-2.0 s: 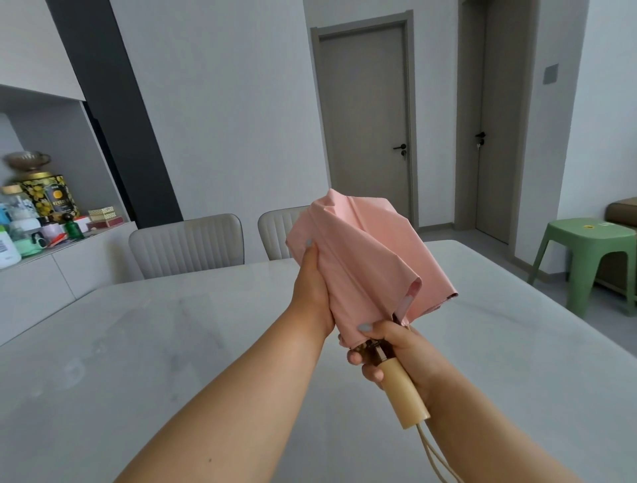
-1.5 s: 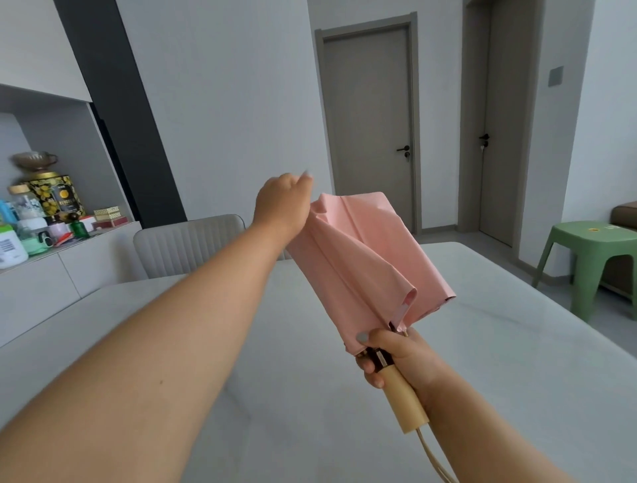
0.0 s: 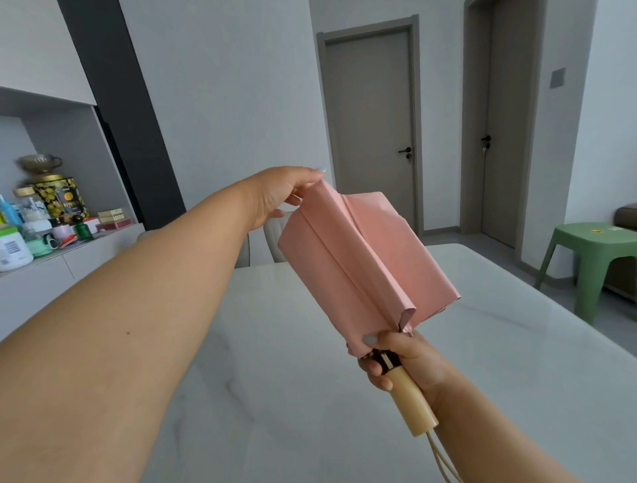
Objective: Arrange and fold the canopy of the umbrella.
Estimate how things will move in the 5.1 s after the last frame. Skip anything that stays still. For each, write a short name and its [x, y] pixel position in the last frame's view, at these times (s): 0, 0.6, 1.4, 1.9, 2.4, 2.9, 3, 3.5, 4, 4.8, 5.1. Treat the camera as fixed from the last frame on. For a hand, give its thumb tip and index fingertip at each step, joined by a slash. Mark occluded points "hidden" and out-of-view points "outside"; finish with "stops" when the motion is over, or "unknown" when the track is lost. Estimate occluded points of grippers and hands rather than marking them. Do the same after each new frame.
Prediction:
left hand: [327, 174]/[321, 194] [331, 189]/[322, 191] [370, 221]/[368, 216] [376, 295]/[338, 269] [327, 306]/[313, 294] [314, 218]/[295, 213] [316, 197]/[301, 186] [297, 209]/[293, 212] [302, 230]/[298, 208] [315, 236]/[345, 249] [321, 238]/[331, 257]
right hand: [363, 350]/[352, 332] [360, 352]/[352, 334] [361, 345]/[360, 331] [357, 346]/[352, 336] [382, 318]/[356, 328] [358, 338]/[357, 334] [358, 341]/[355, 338] [362, 338]/[355, 338] [357, 341]/[352, 346] [360, 342]/[334, 333] [363, 342]/[349, 326]

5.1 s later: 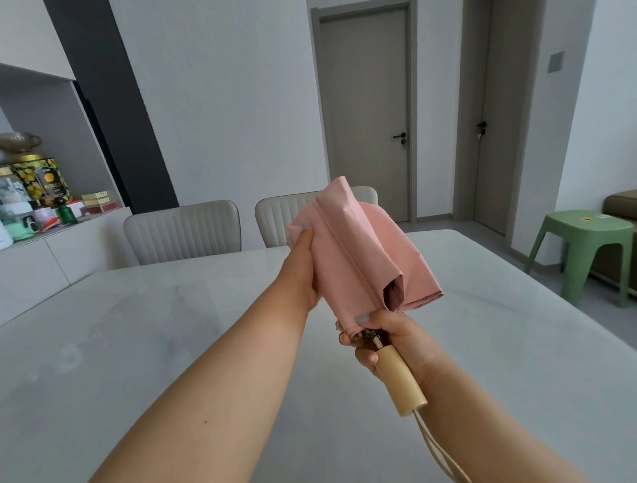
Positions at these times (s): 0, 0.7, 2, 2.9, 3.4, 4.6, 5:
left hand: [312, 220]/[323, 240] [321, 164]/[310, 183] [319, 225]/[322, 224] [286, 229]/[287, 221] [345, 228]/[315, 217] [311, 157]/[303, 188] [307, 157]/[303, 182]
right hand: [354, 326]/[341, 310] [350, 339]/[342, 325] [346, 325]/[344, 312] [346, 324]/[345, 317] [344, 326]/[339, 321] [347, 341]/[335, 322] [350, 339]/[337, 321]

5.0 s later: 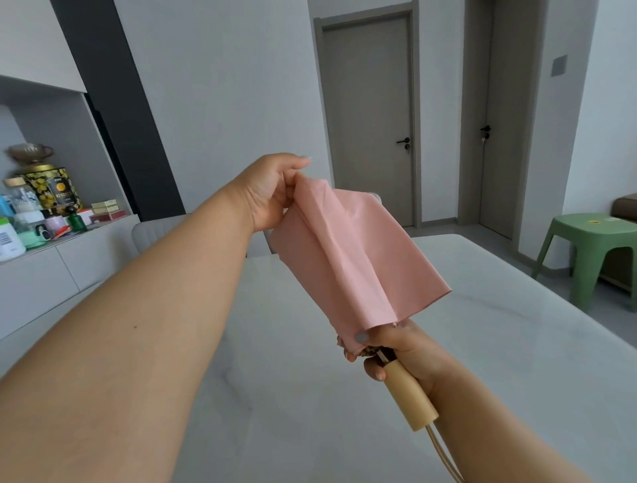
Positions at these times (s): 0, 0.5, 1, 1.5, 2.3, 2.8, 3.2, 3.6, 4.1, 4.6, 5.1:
pink folding umbrella: [358, 281] [353, 283] [369, 276] [373, 285] [374, 280] [366, 278] stops
left hand: [311, 166]/[307, 190] [301, 177]/[308, 165] [376, 249]/[357, 276] [400, 272]/[384, 286] [373, 255]/[371, 292] [338, 299]/[337, 305] [345, 312]/[324, 302] [318, 239]/[305, 227] [313, 198]/[311, 204] [312, 201]/[293, 207] [280, 210]/[270, 198]
right hand: [355, 345]/[342, 328] [351, 351]/[336, 332] [363, 325]/[351, 314] [354, 334]/[352, 322] [359, 333]/[354, 317] [375, 326]/[346, 317] [386, 299]/[354, 311] [362, 323]/[357, 314] [358, 329]/[355, 316] stops

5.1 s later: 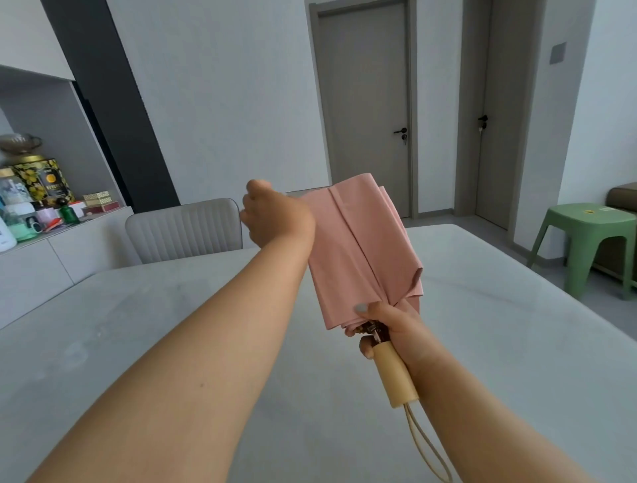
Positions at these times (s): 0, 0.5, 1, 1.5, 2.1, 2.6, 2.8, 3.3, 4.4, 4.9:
pink folding umbrella: [362, 265] [358, 267] [366, 264] [356, 265] [354, 264] [350, 269] [348, 271] [352, 272] [360, 266] [357, 267]
left hand: [274, 199]/[264, 187] [340, 207]/[349, 232] [335, 209]/[356, 226] [322, 139]/[310, 171] [321, 149]/[312, 168] [305, 169]/[311, 162] [310, 164]/[307, 173] [292, 202]/[291, 199] [290, 181]/[299, 215] [265, 191]/[257, 188]
right hand: [353, 314]/[349, 309] [354, 320]/[347, 312] [361, 321]/[339, 307] [357, 334]/[339, 317] [355, 334]/[339, 314] [351, 343]/[337, 320] [353, 342]/[337, 320] [352, 338]/[340, 312] [348, 314]/[347, 309] [347, 316]/[346, 310]

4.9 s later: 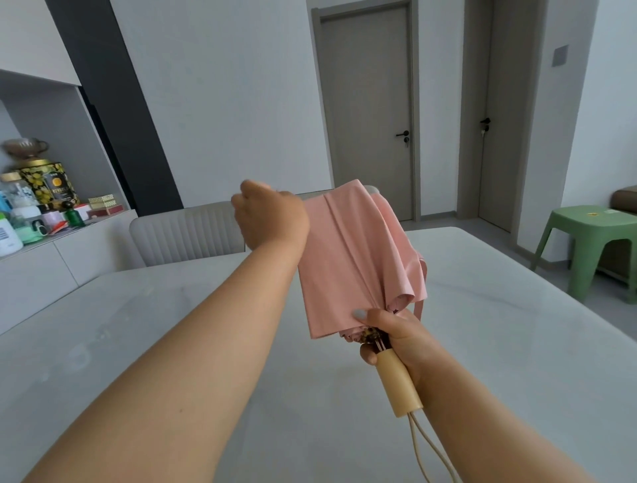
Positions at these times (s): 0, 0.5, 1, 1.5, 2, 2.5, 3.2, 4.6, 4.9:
pink folding umbrella: [360, 271] [361, 270] [360, 270] [366, 270] [361, 270] [355, 273] [353, 276] [372, 276] [376, 277]
left hand: [269, 195]/[261, 192] [341, 226]/[311, 225] [335, 227]/[355, 239] [333, 223]/[344, 232] [326, 149]/[319, 181] [326, 159]/[320, 183] [314, 182]/[320, 173] [412, 294]/[380, 290] [398, 293]/[382, 291]
right hand: [350, 320]/[349, 313] [353, 321]/[347, 316] [350, 327]/[329, 307] [356, 328]/[352, 314] [355, 337]/[353, 327] [352, 342]/[350, 327] [351, 342]/[343, 323] [417, 271]/[349, 289] [413, 269]/[351, 291]

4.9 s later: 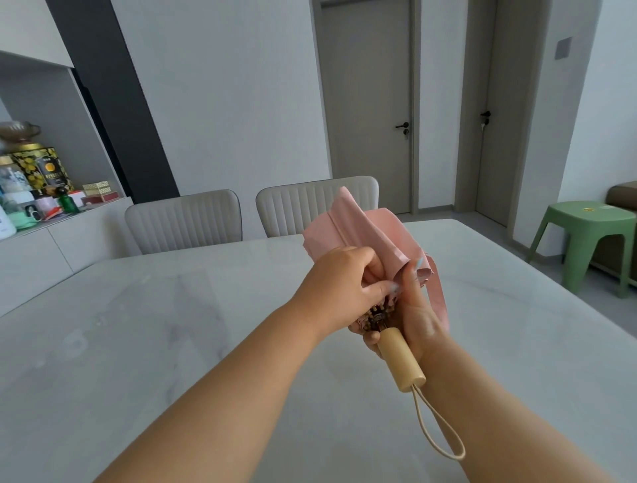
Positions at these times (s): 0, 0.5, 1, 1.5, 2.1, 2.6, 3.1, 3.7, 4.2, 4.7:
pink folding umbrella: [374, 264] [371, 264] [362, 267] [367, 266] [365, 258] [361, 259] [360, 259] [360, 259] [359, 259] [358, 255]
left hand: [396, 280]/[380, 279] [373, 272]/[369, 274] [368, 299]/[376, 312] [321, 222]/[338, 218] [311, 176]/[302, 204] [282, 205]/[270, 203] [325, 201]/[308, 209] [311, 206]/[345, 224] [307, 149]/[306, 183] [331, 143]/[322, 162]
right hand: [411, 256]/[349, 278] [407, 257]/[347, 288] [378, 273]/[348, 297] [350, 288]/[346, 297] [345, 306]/[350, 304] [346, 315]/[347, 309] [346, 316]/[344, 308] [340, 319]/[324, 303] [345, 323]/[348, 309] [347, 323]/[342, 303]

